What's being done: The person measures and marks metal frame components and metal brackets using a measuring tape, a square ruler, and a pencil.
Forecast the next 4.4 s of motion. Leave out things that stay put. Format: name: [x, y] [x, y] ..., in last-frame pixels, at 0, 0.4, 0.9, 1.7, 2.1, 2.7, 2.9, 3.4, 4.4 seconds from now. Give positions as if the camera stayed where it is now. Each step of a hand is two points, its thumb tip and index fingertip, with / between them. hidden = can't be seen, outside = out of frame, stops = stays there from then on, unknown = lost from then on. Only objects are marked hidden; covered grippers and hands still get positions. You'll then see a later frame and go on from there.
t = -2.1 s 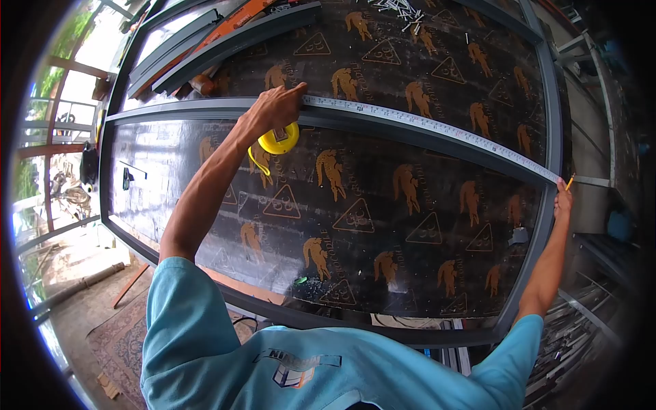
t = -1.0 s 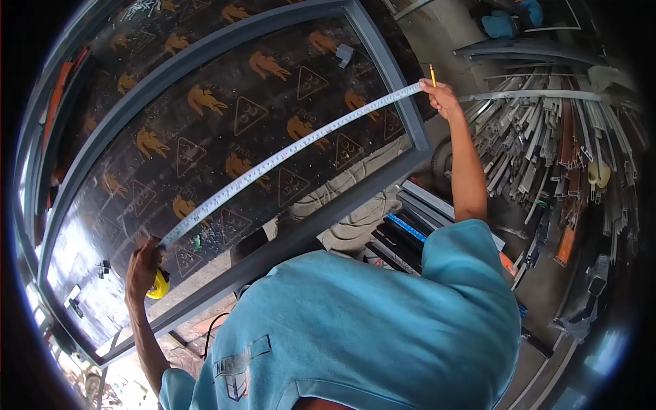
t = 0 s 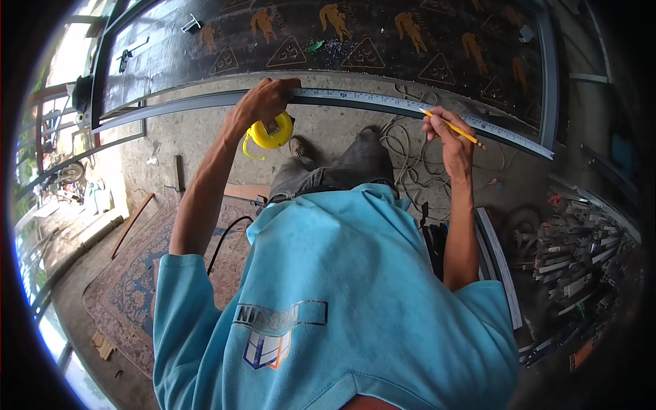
yellow tape measure: [271, 128] [269, 126] [270, 125] [272, 125] [273, 125] [274, 125] [274, 127] [370, 127] [141, 69]
yellow pencil: [453, 127] [409, 116] [397, 109] [386, 110] [384, 110] [384, 110] [416, 110] [493, 82] [298, 101]
left hand: [287, 94]/[298, 90] [289, 94]/[298, 87] [290, 95]/[298, 89] [292, 94]/[299, 89] [291, 94]/[302, 86] [293, 92]/[302, 86] [293, 94]/[299, 89] [403, 100]/[397, 93] [137, 48]/[130, 55]
right hand: [439, 115]/[428, 112] [394, 108]/[380, 100] [381, 102]/[368, 99] [364, 103]/[361, 104] [366, 103]/[361, 103] [363, 104]/[363, 106] [399, 101]/[388, 99] [488, 59]/[474, 33] [288, 84]/[298, 89]

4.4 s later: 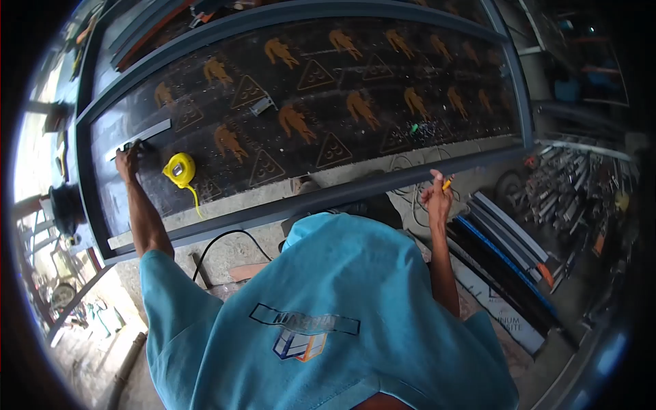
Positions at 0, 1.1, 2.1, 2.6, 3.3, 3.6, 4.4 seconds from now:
yellow pencil: [447, 184] [436, 213] [454, 200] [477, 194] [471, 187] [469, 185] [459, 214]
combination square ruler: [140, 140] [413, 186] [434, 185] [434, 185] [433, 186] [433, 185] [436, 179]
left hand: [137, 141]/[125, 151] [412, 208]/[430, 188] [434, 194]/[453, 171] stops
right hand: [441, 174]/[430, 173] [432, 216]/[426, 212] [449, 203]/[444, 206] [476, 186]/[462, 190] [460, 180]/[462, 173] [457, 178]/[460, 171] [452, 208]/[444, 213]

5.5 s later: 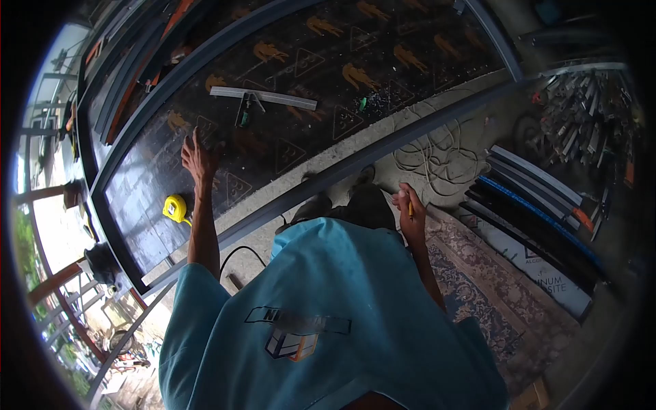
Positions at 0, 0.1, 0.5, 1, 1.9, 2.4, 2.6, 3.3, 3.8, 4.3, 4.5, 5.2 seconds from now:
yellow pencil: [411, 208] [410, 206] [446, 166] [471, 158] [434, 150] [434, 150] [433, 150] [432, 152] [432, 151] [432, 152] [431, 152] [437, 153]
small metal bracket: hidden hidden [396, 149] [442, 150] [425, 138] [423, 136] [422, 135] [421, 136] [422, 135] [422, 136] [422, 135] [414, 138]
left hand: [218, 143]/[197, 127] [224, 155]/[200, 142] [398, 165]/[408, 133] [442, 156]/[445, 132] [428, 144]/[415, 128] [424, 140]/[415, 129] [423, 139]/[415, 128] [419, 138]/[415, 129] [421, 136]/[419, 129] [422, 136]/[417, 131] [422, 136]/[418, 131] [418, 143]/[414, 138]
right hand: [404, 194]/[401, 185] [403, 191]/[401, 182] [428, 157]/[426, 142] [455, 158]/[448, 138] [419, 143]/[429, 133] stops

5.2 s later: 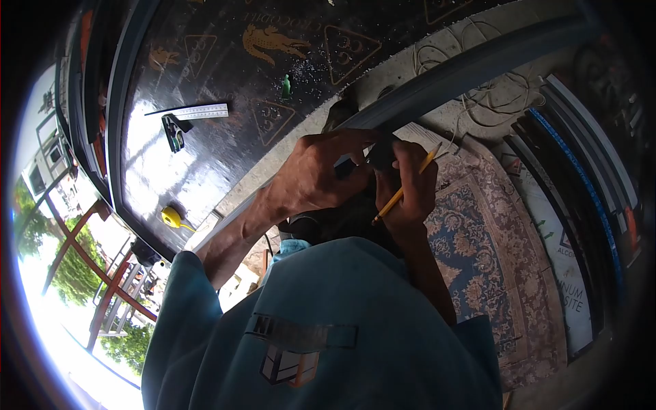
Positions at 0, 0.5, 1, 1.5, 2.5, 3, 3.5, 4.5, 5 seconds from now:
yellow pencil: [406, 184] [397, 173] [400, 169] stops
small metal bracket: [359, 162] [381, 150] [380, 143] [383, 143] stops
left hand: [364, 173]/[357, 164] [385, 178]/[370, 122] [392, 160]/[375, 124] stops
right hand: [380, 166]/[398, 143] [374, 158]/[393, 136] [380, 156]/[400, 132] [380, 157]/[401, 132] [384, 154]/[403, 130] [382, 156]/[400, 132] [381, 154]/[401, 130] [368, 160]/[398, 131] [368, 159]/[397, 130]

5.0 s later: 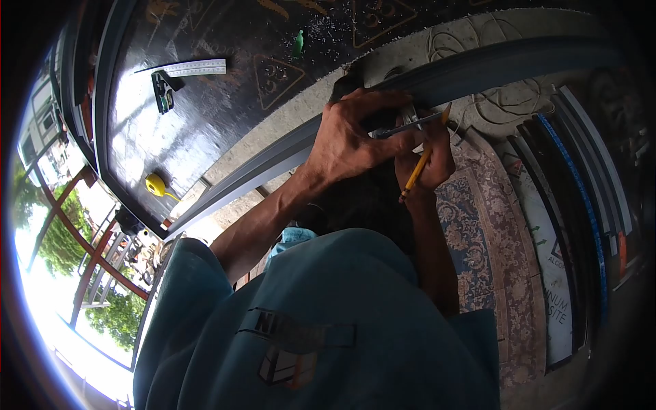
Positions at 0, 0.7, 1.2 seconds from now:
yellow pencil: [424, 156] [394, 204] [399, 183]
right hand: [386, 136]/[423, 109] [385, 171]/[390, 160] [392, 159]/[397, 147]

